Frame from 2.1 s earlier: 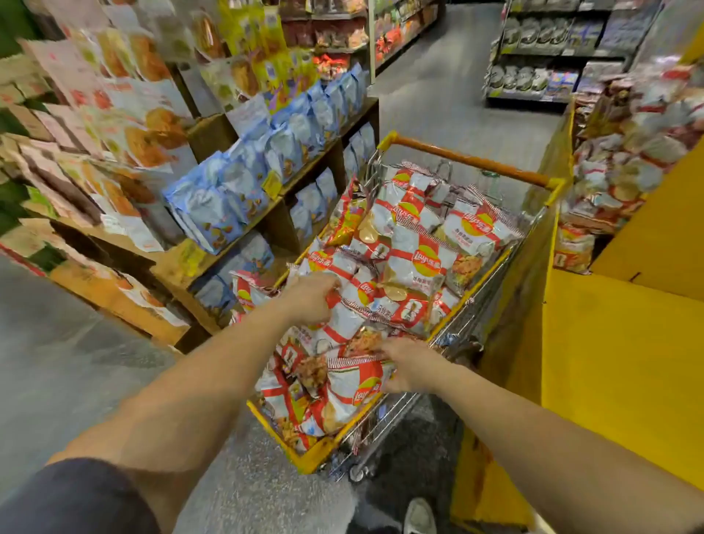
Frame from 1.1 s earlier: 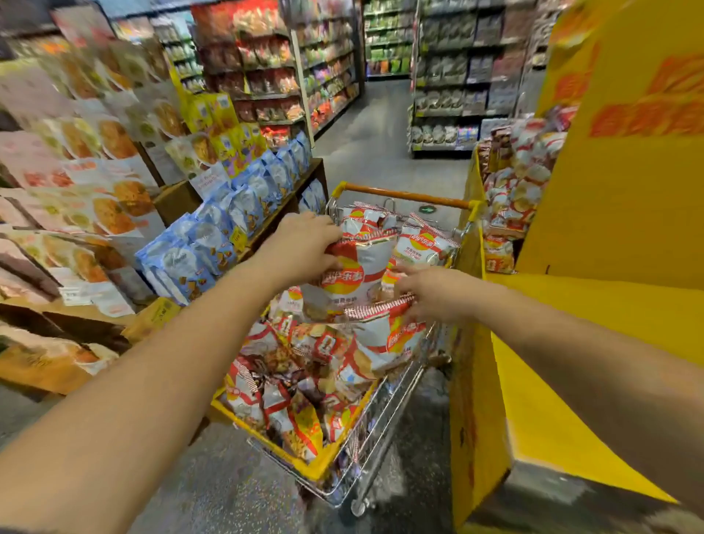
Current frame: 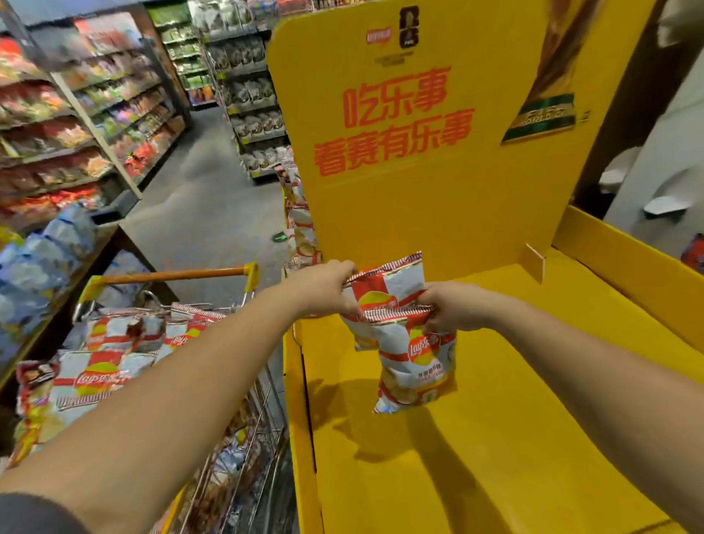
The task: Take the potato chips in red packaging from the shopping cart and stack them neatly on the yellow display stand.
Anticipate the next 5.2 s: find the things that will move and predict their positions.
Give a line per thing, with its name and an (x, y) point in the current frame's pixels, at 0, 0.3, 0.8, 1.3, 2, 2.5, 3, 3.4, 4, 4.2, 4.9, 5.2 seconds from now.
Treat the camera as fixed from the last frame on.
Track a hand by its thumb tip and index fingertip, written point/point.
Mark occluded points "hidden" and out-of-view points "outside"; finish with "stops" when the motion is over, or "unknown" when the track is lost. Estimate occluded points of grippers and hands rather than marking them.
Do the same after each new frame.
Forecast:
red and white Lay's chip bag: (383, 293) (354, 283) (319, 303) (317, 298) (316, 291) stops
red and white Lay's chip bag: (412, 358) (379, 332) (361, 306) (357, 294) (362, 285) stops
red and white Lay's chip bag: outside outside outside outside outside outside outside outside outside outside (304, 336) (320, 320)
red and white Lay's chip bag: (123, 426) (123, 426) (123, 426) (123, 426) (123, 426) (123, 426) (121, 423) (125, 433) (98, 442) (159, 386) (413, 358) (402, 343)
left hand: (365, 309)/(353, 278) (333, 282)/(328, 273) (304, 293)/(304, 287) (296, 284)/(297, 277) (284, 330)/(279, 325) (122, 494)/(127, 492) outside outside outside outside (293, 302)/(282, 307) (318, 299)/(309, 296)
right hand: (421, 329)/(411, 310) (391, 306)/(381, 296) (363, 280)/(358, 279) (362, 271)/(362, 266) (323, 315)/(326, 310) (187, 465)/(188, 463) (116, 436)/(121, 383) (94, 454)/(110, 395) (53, 470)/(73, 398) (119, 404)/(130, 350) (403, 350)/(401, 330) (394, 332)/(389, 315)

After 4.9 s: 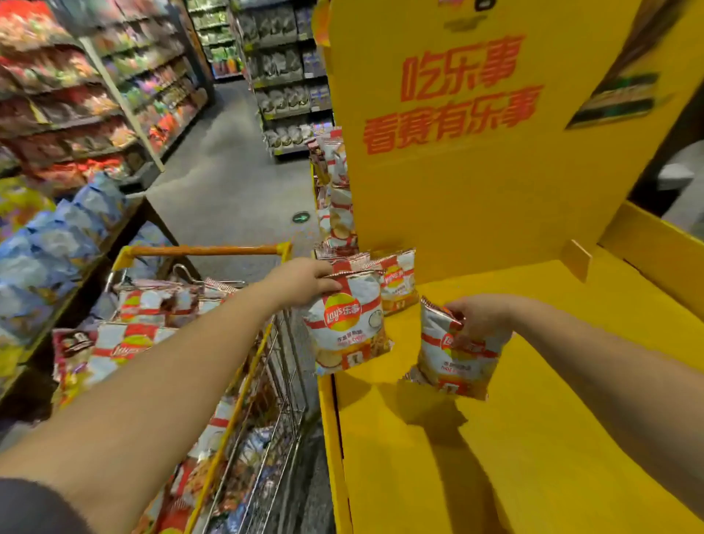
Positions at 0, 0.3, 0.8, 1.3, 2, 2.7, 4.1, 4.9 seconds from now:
red and white Lay's chip bag: (345, 322) (356, 301) (348, 300) (347, 299) (346, 291) stops
red and white Lay's chip bag: (456, 352) (439, 334) (401, 310) (396, 304) (403, 286) stops
red and white Lay's chip bag: hidden hidden hidden hidden hidden outside outside (316, 344)
red and white Lay's chip bag: outside outside outside outside outside outside outside (418, 352)
left hand: (340, 286)/(326, 290) (359, 284)/(348, 280) (343, 284)/(338, 283) (341, 296)/(333, 266) (284, 342)/(278, 337) outside outside (313, 323)/(299, 301)
right hand: (452, 344)/(448, 323) (436, 324)/(430, 306) (396, 292)/(384, 282) (391, 279)/(385, 262) (315, 333)/(315, 329) outside outside (440, 321)/(422, 320)

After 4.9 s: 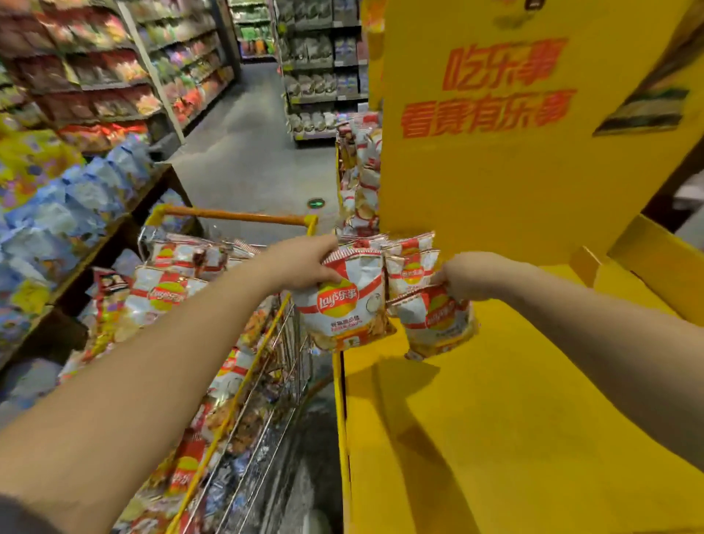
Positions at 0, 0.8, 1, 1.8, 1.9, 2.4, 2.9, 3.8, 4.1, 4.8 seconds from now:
red and white Lay's chip bag: (343, 301) (366, 288) (367, 291) (366, 292) (365, 290) (361, 284) stops
red and white Lay's chip bag: (435, 319) (407, 297) (410, 300) (409, 299) (410, 299) (417, 285) stops
red and white Lay's chip bag: (160, 299) (160, 299) (160, 299) (160, 299) (160, 299) (160, 299) (160, 299) (163, 327) (158, 327) (320, 272)
red and white Lay's chip bag: (246, 293) (246, 293) (246, 293) (246, 293) (246, 293) (246, 293) (246, 293) (244, 307) (237, 311) (417, 287)
left hand: (345, 279)/(333, 259) (366, 279)/(365, 270) (358, 278)/(360, 270) (356, 292)/(354, 271) (362, 288)/(353, 264) (314, 313)/(307, 307) (186, 325)/(185, 324) (163, 292)/(163, 280) (150, 308)/(151, 289) (314, 255)/(310, 232)
right hand: (459, 293)/(441, 292) (422, 283)/(414, 282) (419, 285)/(415, 273) (417, 286)/(411, 262) (419, 287)/(413, 254) (344, 298)/(345, 292) (254, 316)/(262, 309) (233, 294)/(262, 272) (219, 302)/(247, 287) (418, 282)/(423, 258)

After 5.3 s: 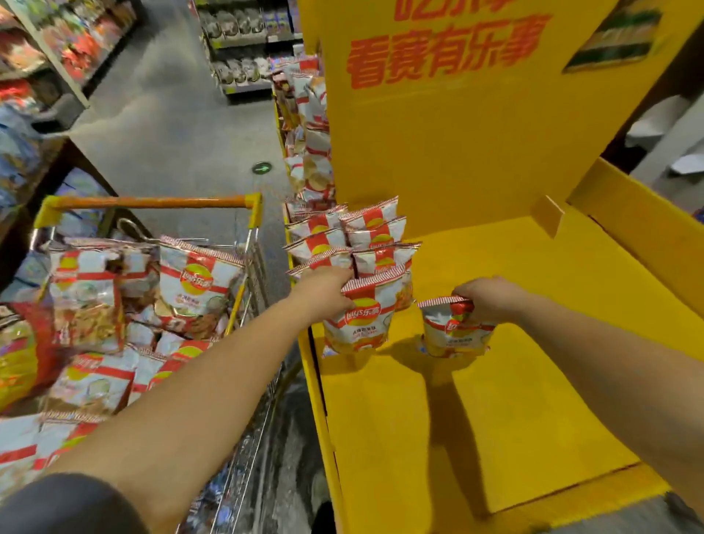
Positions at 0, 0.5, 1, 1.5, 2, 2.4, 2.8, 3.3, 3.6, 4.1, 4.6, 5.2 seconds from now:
red and white Lay's chip bag: (363, 314) (340, 309) (335, 307) (329, 305) stops
red and white Lay's chip bag: (454, 327) (395, 315) (392, 308) (398, 294) stops
red and white Lay's chip bag: outside outside outside outside outside outside (9, 489) outside outside (304, 274) (399, 305) (353, 345)
red and white Lay's chip bag: (82, 490) (82, 490) (82, 490) (82, 490) (82, 490) (82, 490) (66, 502) (56, 518) (86, 460) (328, 355) (430, 372) (413, 347)
left hand: (358, 303)/(350, 279) (331, 302)/(326, 283) (325, 303)/(311, 280) (294, 326)/(280, 317) (147, 459)/(146, 460) outside outside/(23, 413) outside outside (288, 279)/(277, 253) (401, 314)/(380, 300) (362, 337)/(345, 317)
right hand: (461, 322)/(457, 304) (400, 306)/(396, 291) (392, 296)/(385, 262) (346, 297)/(349, 279) (234, 414)/(235, 409) (84, 452)/(122, 414) (70, 460)/(108, 407) (52, 502)/(79, 471) (87, 447)/(79, 403) (342, 338)/(324, 291) (439, 353)/(423, 322) (421, 340)/(413, 325)

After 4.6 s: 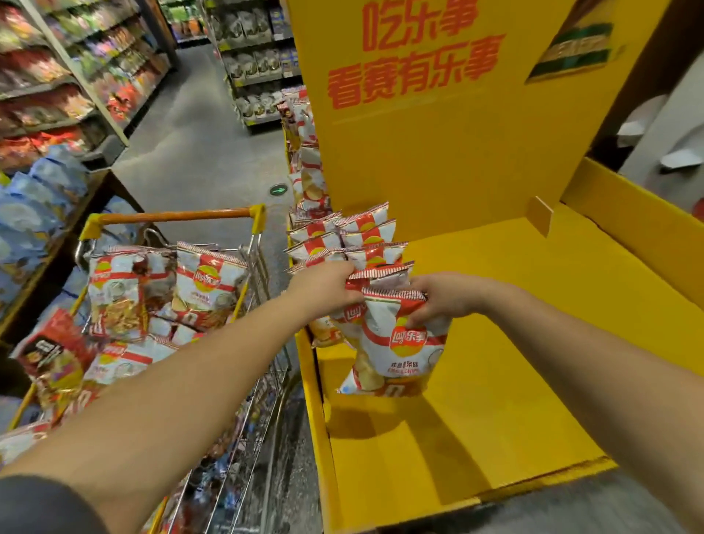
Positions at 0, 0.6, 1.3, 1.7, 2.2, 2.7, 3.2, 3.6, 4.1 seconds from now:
red and white Lay's chip bag: (368, 286) (341, 332) (333, 328) stops
red and white Lay's chip bag: (396, 344) (398, 335) (386, 324) (392, 313) stops
red and white Lay's chip bag: (55, 358) (55, 358) (55, 358) (55, 358) (55, 358) (54, 350) (65, 372) (44, 368) (86, 282)
red and white Lay's chip bag: (175, 378) (175, 378) (175, 378) (175, 378) (175, 378) (166, 393) (168, 394) (148, 399) (184, 332)
left hand: (369, 292)/(352, 283) (349, 325)/(335, 308) (341, 320)/(321, 302) (305, 296)/(297, 294) (171, 379)/(176, 382) outside/(4, 339) (26, 349)/(63, 320) (16, 348)/(28, 328) (70, 253)/(46, 252)
right hand: (402, 325)/(392, 301) (403, 327)/(398, 315) (386, 308)/(383, 281) (360, 294)/(362, 272) (224, 380)/(218, 374) (169, 360)/(181, 338) (166, 384)/(186, 343) (140, 396)/(161, 374) (206, 324)/(211, 295)

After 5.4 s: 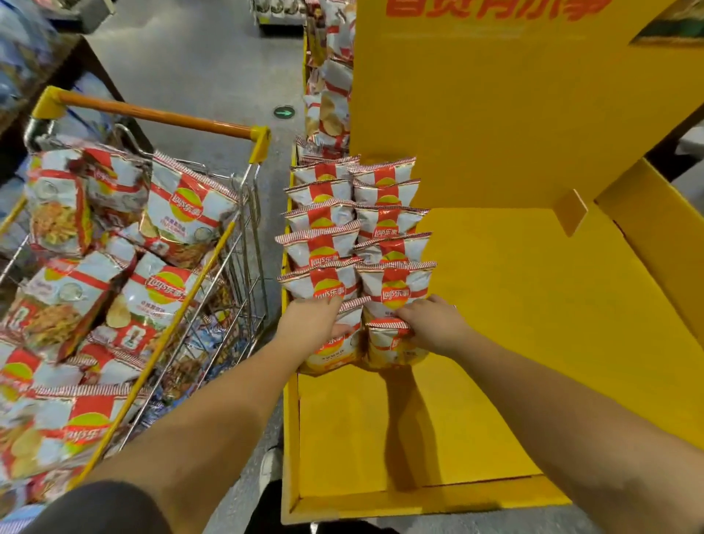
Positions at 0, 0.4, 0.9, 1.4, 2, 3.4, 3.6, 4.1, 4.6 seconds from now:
red and white Lay's chip bag: (336, 339) (336, 339) (334, 336) (324, 318) stops
red and white Lay's chip bag: (394, 342) (393, 337) (395, 334) (401, 325) stops
red and white Lay's chip bag: (58, 201) (58, 201) (58, 201) (58, 201) (57, 205) (6, 181) (170, 237) (359, 383) (343, 380)
red and white Lay's chip bag: (184, 209) (184, 209) (184, 209) (184, 209) (177, 209) (227, 186) (353, 245) (457, 392) (409, 381)
left hand: (352, 325)/(332, 303) (329, 340)/(330, 295) (337, 330)/(328, 284) (170, 272)/(171, 265) (28, 176)/(36, 158) outside (163, 223)/(156, 148) (383, 385)/(376, 335) (351, 376)/(344, 342)
right hand: (405, 337)/(395, 317) (400, 335)/(389, 295) (396, 328)/(397, 280) (242, 267)/(246, 247) (176, 202)/(200, 166) (221, 189)/(238, 146) (352, 256)/(359, 206) (467, 398)/(458, 359) (423, 374)/(417, 355)

